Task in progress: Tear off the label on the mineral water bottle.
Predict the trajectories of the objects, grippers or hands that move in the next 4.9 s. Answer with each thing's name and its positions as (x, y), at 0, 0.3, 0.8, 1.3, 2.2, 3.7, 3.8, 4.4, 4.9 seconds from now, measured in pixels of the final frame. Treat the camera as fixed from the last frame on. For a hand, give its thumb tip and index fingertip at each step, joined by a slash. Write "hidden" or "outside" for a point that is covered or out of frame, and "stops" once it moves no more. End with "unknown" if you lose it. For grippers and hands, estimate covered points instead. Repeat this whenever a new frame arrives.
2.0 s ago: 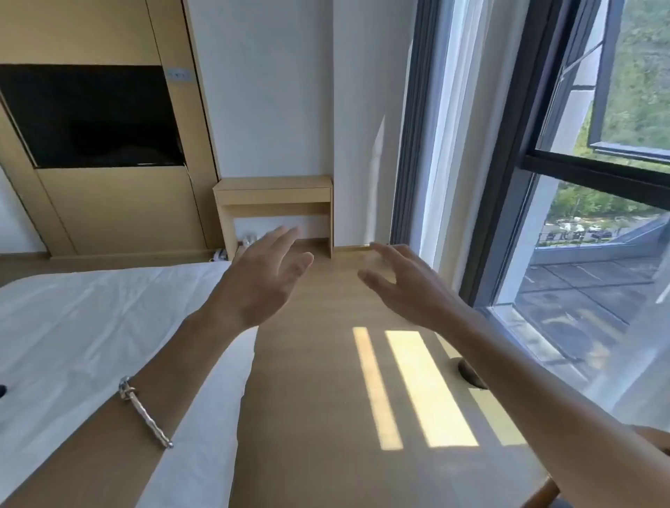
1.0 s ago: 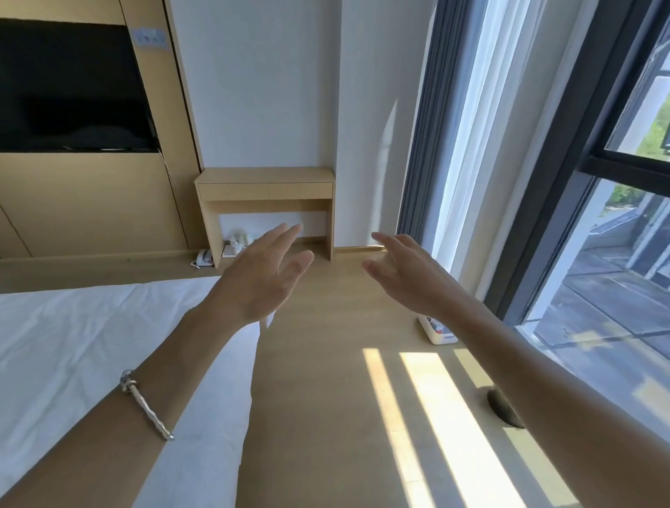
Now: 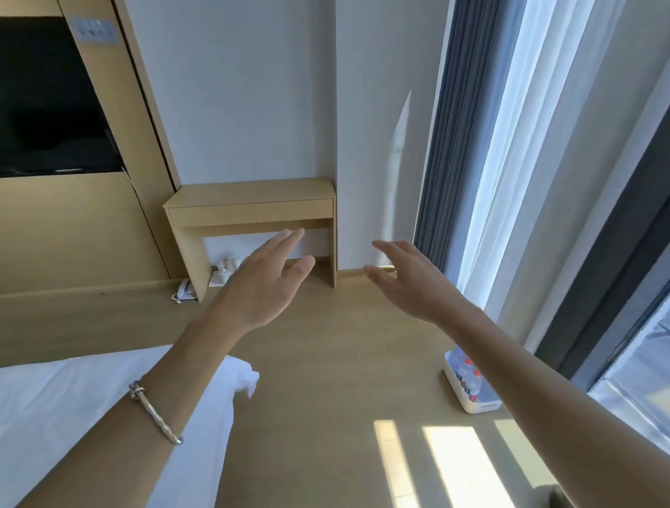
purple-capped water bottle: hidden hidden (455, 362) (455, 362) (455, 362) (455, 362) (455, 362) (459, 350) (466, 341)
left hand: (310, 253)/(303, 223) (332, 196)/(329, 181) (397, 184)/(398, 175) (435, 175)/(437, 170) (484, 263)/(491, 266) (466, 349)/(475, 349) (461, 351)/(469, 352) (469, 342)/(466, 341) (478, 333)/(477, 333)
right hand: (364, 262)/(371, 234) (372, 211)/(381, 197) (416, 189)/(424, 182) (451, 180)/(458, 178) (495, 280)/(506, 286) (476, 349)/(481, 352) (475, 351)/(480, 354) (462, 346)/(474, 347) (459, 337)/(471, 339)

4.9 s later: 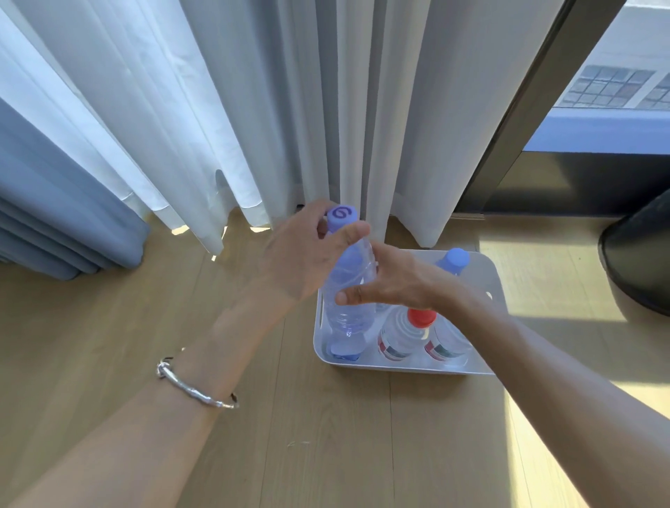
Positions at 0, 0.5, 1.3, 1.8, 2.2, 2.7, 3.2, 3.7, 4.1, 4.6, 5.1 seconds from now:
purple-capped water bottle: (350, 281) (353, 324) (347, 346) (363, 352) stops
red-capped water bottle: (404, 333) (404, 333) (404, 333) (404, 338) (428, 299) (404, 264) (391, 221) (406, 209) (406, 203) (421, 199) (418, 194)
red and white bottle label: (393, 349) (393, 349) (393, 349) (396, 350) (425, 335) (402, 297) (391, 253) (395, 243) (393, 234) (408, 220) (400, 220)
left hand: (364, 217)/(343, 219) (377, 289)/(348, 281) (374, 325)/(366, 279) (387, 325)/(388, 289) (436, 331)/(428, 270) (457, 252)/(414, 234) (407, 183)/(382, 178) (382, 190)/(378, 181) (343, 184)/(347, 230) (396, 197)/(411, 206) (374, 185)/(381, 225)
right hand: (330, 298)/(336, 253) (352, 320)/(353, 296) (368, 296)/(362, 283) (396, 325)/(415, 314) (421, 268)/(451, 268) (426, 131)/(418, 154) (420, 168)/(380, 184) (428, 181)/(404, 186) (438, 157)/(401, 183) (464, 150)/(411, 166) (450, 144)/(410, 171)

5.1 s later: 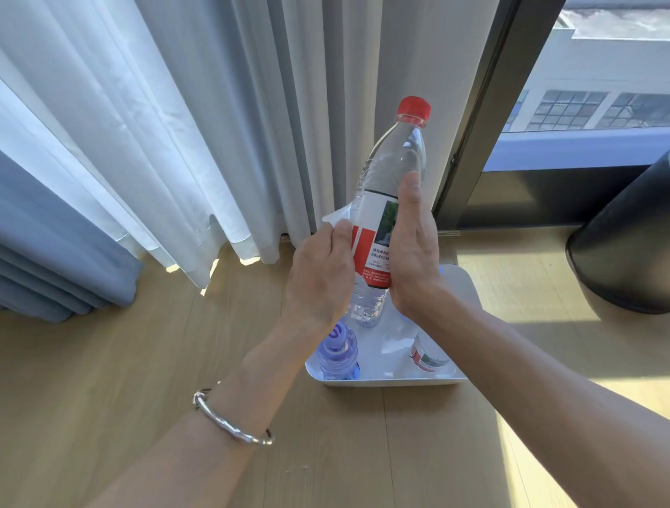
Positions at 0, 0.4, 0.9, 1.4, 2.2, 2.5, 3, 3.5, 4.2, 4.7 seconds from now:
red-capped water bottle: (385, 215) (378, 224) (380, 229) (339, 247) (315, 232) (280, 220) (306, 223) (341, 235) (379, 270) (395, 322)
red and white bottle label: (372, 239) (362, 243) (357, 245) (345, 275) (349, 261) (374, 276) (401, 366) (369, 362) (378, 364) (378, 364)
left hand: (342, 210)/(353, 244) (299, 214)/(321, 220) (302, 183)/(312, 182) (334, 201)/(370, 213) (338, 188)/(315, 196) (297, 178)/(276, 188) (337, 197)/(306, 192) (386, 221)/(349, 209) (411, 266)/(391, 231) (365, 348)/(365, 306)
right hand: (402, 171)/(373, 195) (409, 180)/(371, 206) (407, 184)/(372, 203) (350, 201)/(323, 217) (337, 250)/(354, 247) (364, 284)/(375, 278) (388, 329)/(382, 327) (381, 359)/(376, 341) (387, 162)/(356, 212) (365, 277)/(388, 279)

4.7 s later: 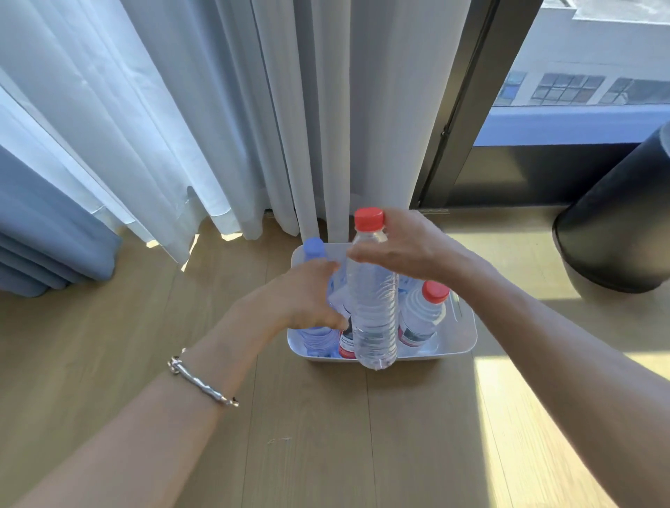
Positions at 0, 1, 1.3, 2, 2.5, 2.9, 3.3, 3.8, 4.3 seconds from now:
purple-capped water bottle: (318, 338) (321, 331) (313, 327) (316, 329) (316, 324) stops
red-capped water bottle: (373, 291) (369, 325) (364, 331) (367, 321) stops
red and white bottle label: (347, 333) (347, 333) (347, 333) (328, 282) (306, 259) (316, 224) (332, 229) (307, 255) (316, 242)
left hand: (346, 321)/(347, 280) (317, 313)/(328, 305) (294, 320)/(291, 316) (301, 319)/(297, 311) (327, 274)/(332, 256) (334, 257)/(345, 229) (329, 233)/(319, 220) (317, 200)/(339, 219) (329, 234)/(333, 231)
right hand: (346, 248)/(370, 251) (351, 291)/(351, 291) (344, 300)/(342, 292) (379, 282)/(388, 286) (342, 222)/(353, 234) (377, 176)/(377, 182) (396, 163)/(403, 168) (334, 223)/(328, 220) (356, 216)/(348, 217)

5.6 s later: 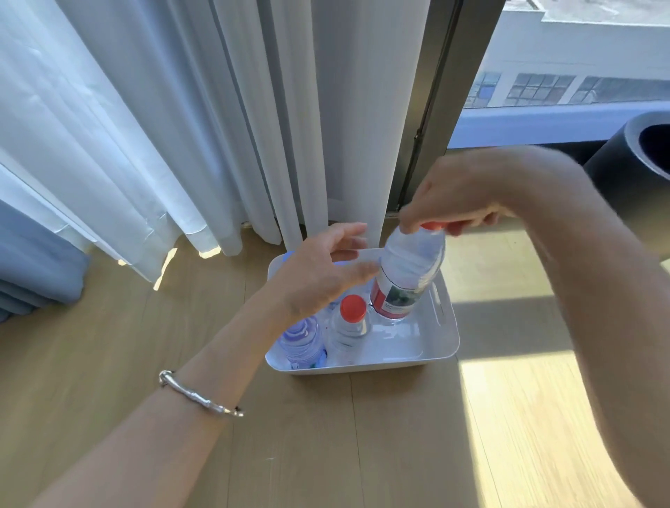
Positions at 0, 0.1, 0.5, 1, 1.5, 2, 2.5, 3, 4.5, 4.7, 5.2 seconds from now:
red-capped water bottle: (407, 268) (407, 238) (362, 189) (267, 184) (279, 191) (291, 189) (300, 196) (330, 177) (246, 211) (248, 207) (238, 229)
red and white bottle label: (395, 296) (393, 270) (350, 237) (279, 211) (289, 215) (290, 215) (291, 209) (328, 191) (265, 236) (275, 237) (298, 221)
left hand: (379, 266)/(369, 225) (397, 278)/(381, 216) (389, 256)/(354, 206) (266, 151)/(293, 188) (253, 171)/(262, 154) (243, 178)/(263, 213) (219, 179)/(247, 209) (219, 154)/(240, 149) (240, 153)/(274, 177) (252, 146)/(292, 173) (257, 172)/(239, 185)
right hand: (399, 228)/(436, 232) (384, 185)/(432, 194) (349, 24)/(383, 108) (281, 165)/(263, 188) (274, 191)/(282, 189) (295, 184)/(295, 190) (319, 172)/(297, 200) (346, 158)/(329, 179) (298, 172)/(285, 191) (298, 188)/(274, 224) (332, 161)/(330, 176)

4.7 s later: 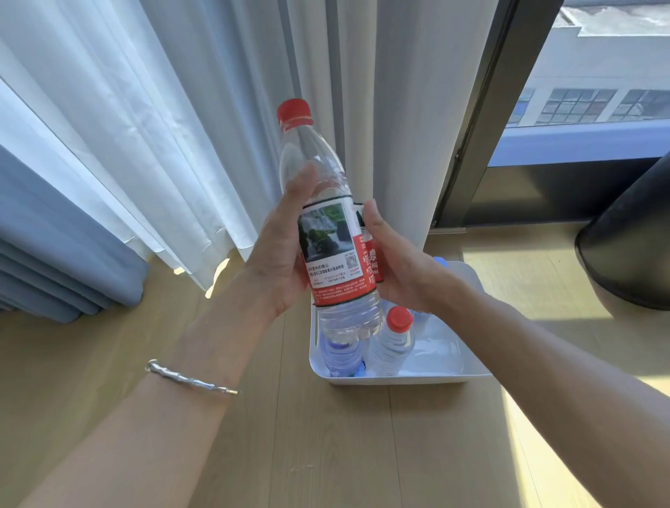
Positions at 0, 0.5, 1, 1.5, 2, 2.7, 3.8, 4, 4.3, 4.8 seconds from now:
red-capped water bottle: (328, 222) (305, 241) (285, 239) (292, 224) (316, 223) (458, 248) (438, 328) stops
red and white bottle label: (337, 249) (356, 234) (362, 243) (364, 266) (393, 241) (476, 248) (415, 237) (387, 266) (355, 247) (345, 238)
left hand: (324, 170)/(351, 192) (319, 191)/(298, 202) (300, 192)/(276, 203) (306, 174)/(280, 197) (362, 217)/(319, 188) (392, 250)/(362, 201) (441, 274)/(403, 226) (389, 240)/(392, 260) (347, 222)/(355, 229) (323, 210)/(301, 167)
right hand: (355, 205)/(325, 238) (386, 181)/(384, 195) (362, 188)/(355, 201) (352, 251)/(365, 246) (355, 193)/(354, 205) (431, 192)/(452, 197) (391, 157)/(389, 213) (388, 175)/(391, 200) (413, 165)/(429, 165) (375, 219)/(366, 209)

